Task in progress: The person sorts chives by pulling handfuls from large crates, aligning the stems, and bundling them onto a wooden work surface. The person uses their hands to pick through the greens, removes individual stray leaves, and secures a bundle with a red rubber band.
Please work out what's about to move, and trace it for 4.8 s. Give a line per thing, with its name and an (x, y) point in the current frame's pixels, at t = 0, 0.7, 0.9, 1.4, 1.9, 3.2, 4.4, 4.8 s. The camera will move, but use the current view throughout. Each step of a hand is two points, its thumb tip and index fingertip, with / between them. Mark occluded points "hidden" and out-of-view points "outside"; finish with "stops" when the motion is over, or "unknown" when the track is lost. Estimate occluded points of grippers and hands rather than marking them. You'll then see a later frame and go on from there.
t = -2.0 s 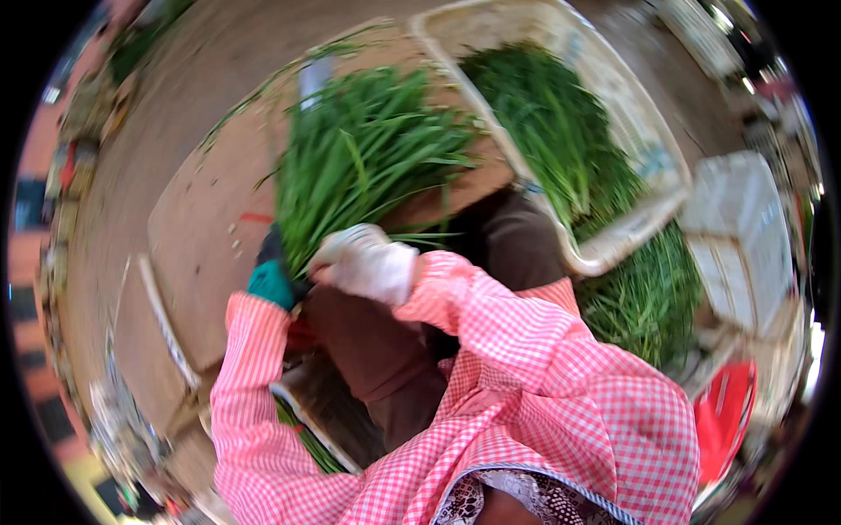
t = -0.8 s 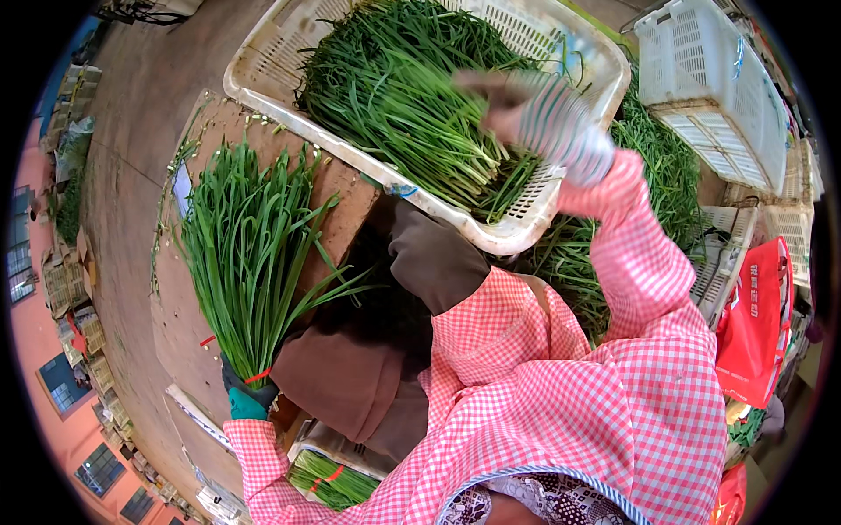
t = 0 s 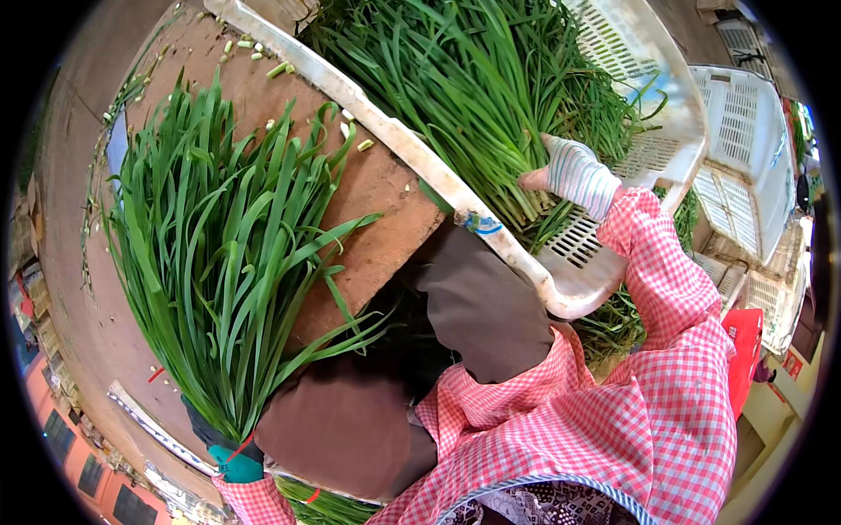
chive bundle with red rubber band: (223, 262) (216, 270) (202, 282) stops
loose handful of chives: (489, 105) (512, 99) (521, 93) (541, 67) (504, 100) (537, 114) (568, 508) (557, 265)
left hand: (243, 403)/(196, 378) (247, 429)/(189, 406) (242, 476)/(165, 459) (521, 122)/(518, 128) (518, 121)/(508, 127) (540, 163)/(534, 171) (498, 523)/(495, 421) (509, 331)/(506, 302)
right hand: (528, 182)/(547, 135) (556, 144)/(555, 118) (553, 141)/(555, 117) (541, 146)/(544, 123) (601, 169)/(585, 168) (509, 182)/(506, 179) (522, 215)/(535, 213) (492, 346)/(501, 287)

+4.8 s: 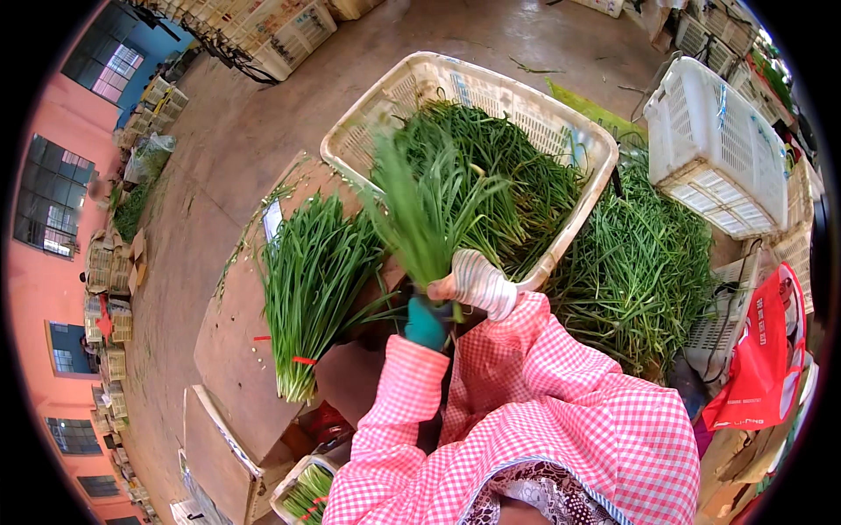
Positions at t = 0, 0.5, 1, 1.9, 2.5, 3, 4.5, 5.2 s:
loose handful of chives: (424, 223) (443, 212) (301, 165) (205, 243) (443, 209) (505, 346) (485, 352) (466, 332)
left hand: (453, 288)/(453, 277) (432, 310)/(414, 279) (264, 184)/(279, 150) (245, 239)/(220, 212) (330, 93)/(409, 37) (424, 355)/(441, 358) (391, 352)/(400, 359) (383, 333)/(389, 346)
right hand: (433, 281)/(438, 260) (443, 286)/(441, 269) (373, 248)/(359, 225) (253, 289)/(255, 242) (489, 268)/(487, 244) (572, 388)/(583, 379) (664, 319)/(669, 301) (605, 308)/(606, 296)

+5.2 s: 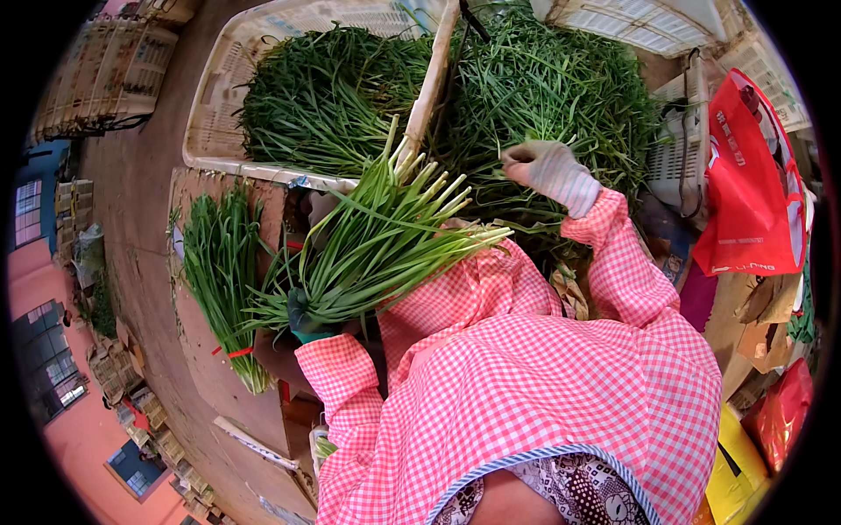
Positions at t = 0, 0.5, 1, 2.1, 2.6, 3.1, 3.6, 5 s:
loose handful of chives: (374, 249) (379, 247) (374, 242) hidden hidden hidden hidden (399, 235)
left hand: (293, 289)/(303, 299) (297, 295)/(308, 291) (307, 289)/(318, 279) unknown
right hand: (510, 166)/(509, 152) (510, 142)/(510, 140) (465, 238)/(461, 210) (579, 228)/(575, 212) (512, 225)/(505, 225) (495, 238)/(493, 227) (559, 209)/(547, 216) (539, 223)/(534, 216)

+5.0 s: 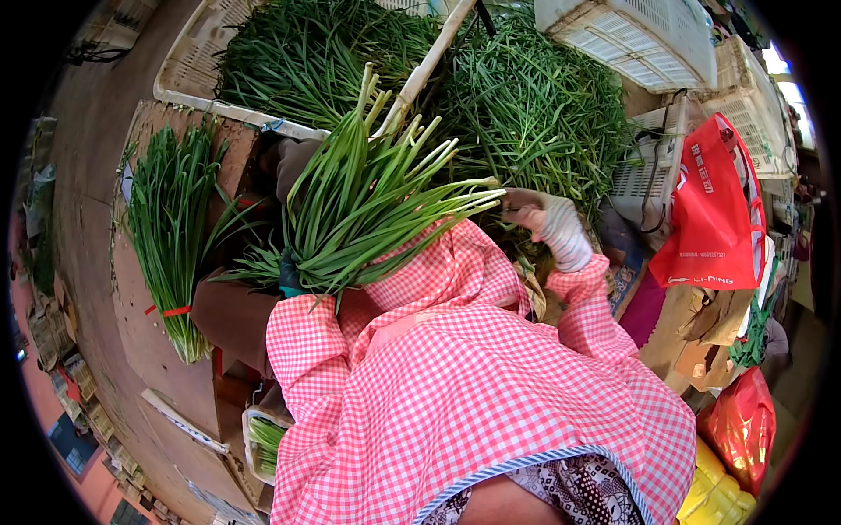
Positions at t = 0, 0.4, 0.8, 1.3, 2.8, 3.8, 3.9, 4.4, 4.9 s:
right hand: (517, 207)/(510, 201) (479, 210)/(471, 206) (502, 205)/(494, 208) (481, 212)/(475, 211) (579, 189)/(580, 182) (425, 202)/(415, 196) (414, 209)/(404, 202) (526, 185)/(521, 189) (472, 205)/(460, 199)

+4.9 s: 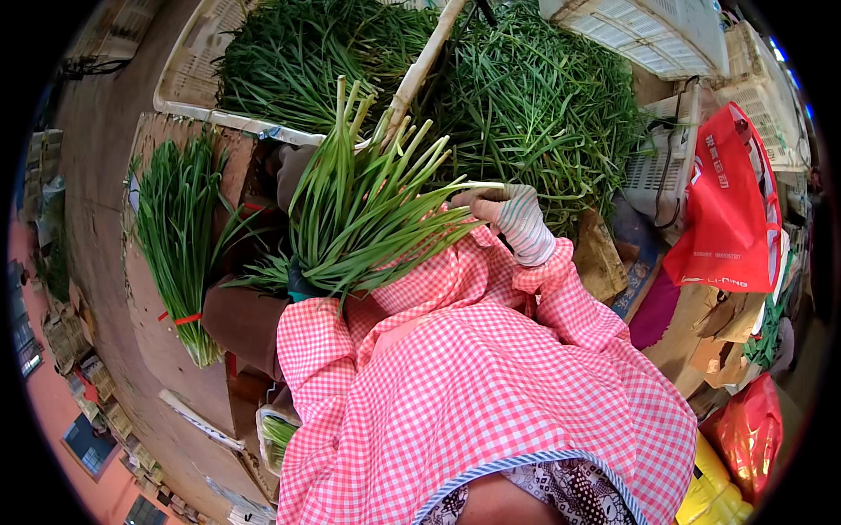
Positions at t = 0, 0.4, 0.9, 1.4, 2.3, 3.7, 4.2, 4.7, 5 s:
loose handful of chives: (360, 215) (366, 208) (362, 213) (365, 215) (344, 267) (361, 258) (331, 241) (350, 245) (350, 243)
left hand: (291, 255)/(311, 241) (293, 255)/(312, 240) (284, 256)/(296, 263) (284, 260)/(294, 270) (228, 282)/(238, 306) (245, 271)/(252, 277) (218, 264)/(232, 258) (245, 260)/(250, 273) (247, 258)/(251, 280)
right hand: (474, 207)/(462, 201) (537, 180)/(530, 181) (434, 155)/(441, 147) (493, 107)/(497, 107) (508, 202)/(516, 192) (529, 169)/(530, 160) (435, 173)/(427, 173) (470, 201)/(458, 199) (518, 182)/(513, 179)

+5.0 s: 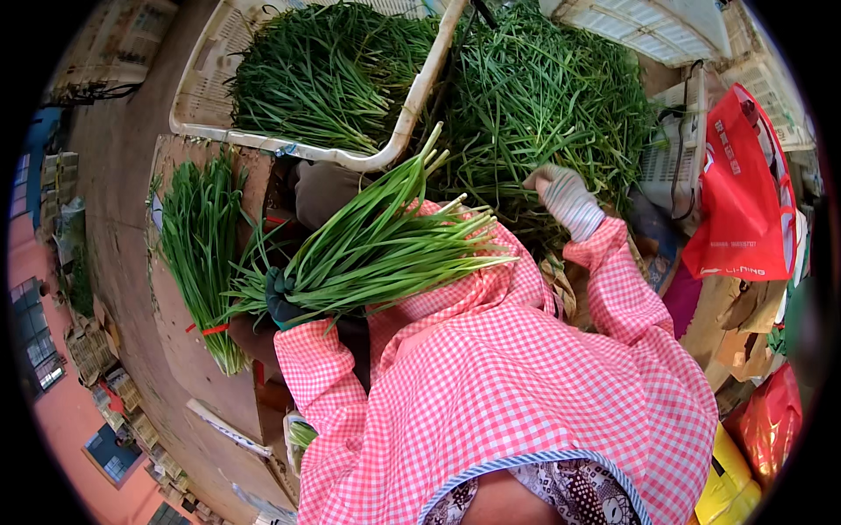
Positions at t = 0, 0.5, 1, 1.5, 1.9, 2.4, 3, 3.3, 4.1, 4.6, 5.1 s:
left hand: (271, 271)/(275, 291) (273, 266)/(276, 284) (274, 271)/(278, 290) (271, 274)/(277, 290) (276, 274)/(281, 288) (277, 273)/(280, 281) (274, 273)/(279, 278) (274, 273)/(278, 279) (271, 271)/(273, 273) (272, 271)/(276, 272) (274, 278)/(276, 282)
right hand: (530, 184)/(526, 181) (406, 208)/(430, 198) (492, 162)/(494, 157) (440, 218)/(440, 207) (561, 150)/(560, 149) (474, 198)/(474, 196) (557, 196)/(555, 178) (481, 229)/(481, 221) (655, 164)/(649, 161) (677, 141)/(671, 129) (571, 206)/(576, 197)

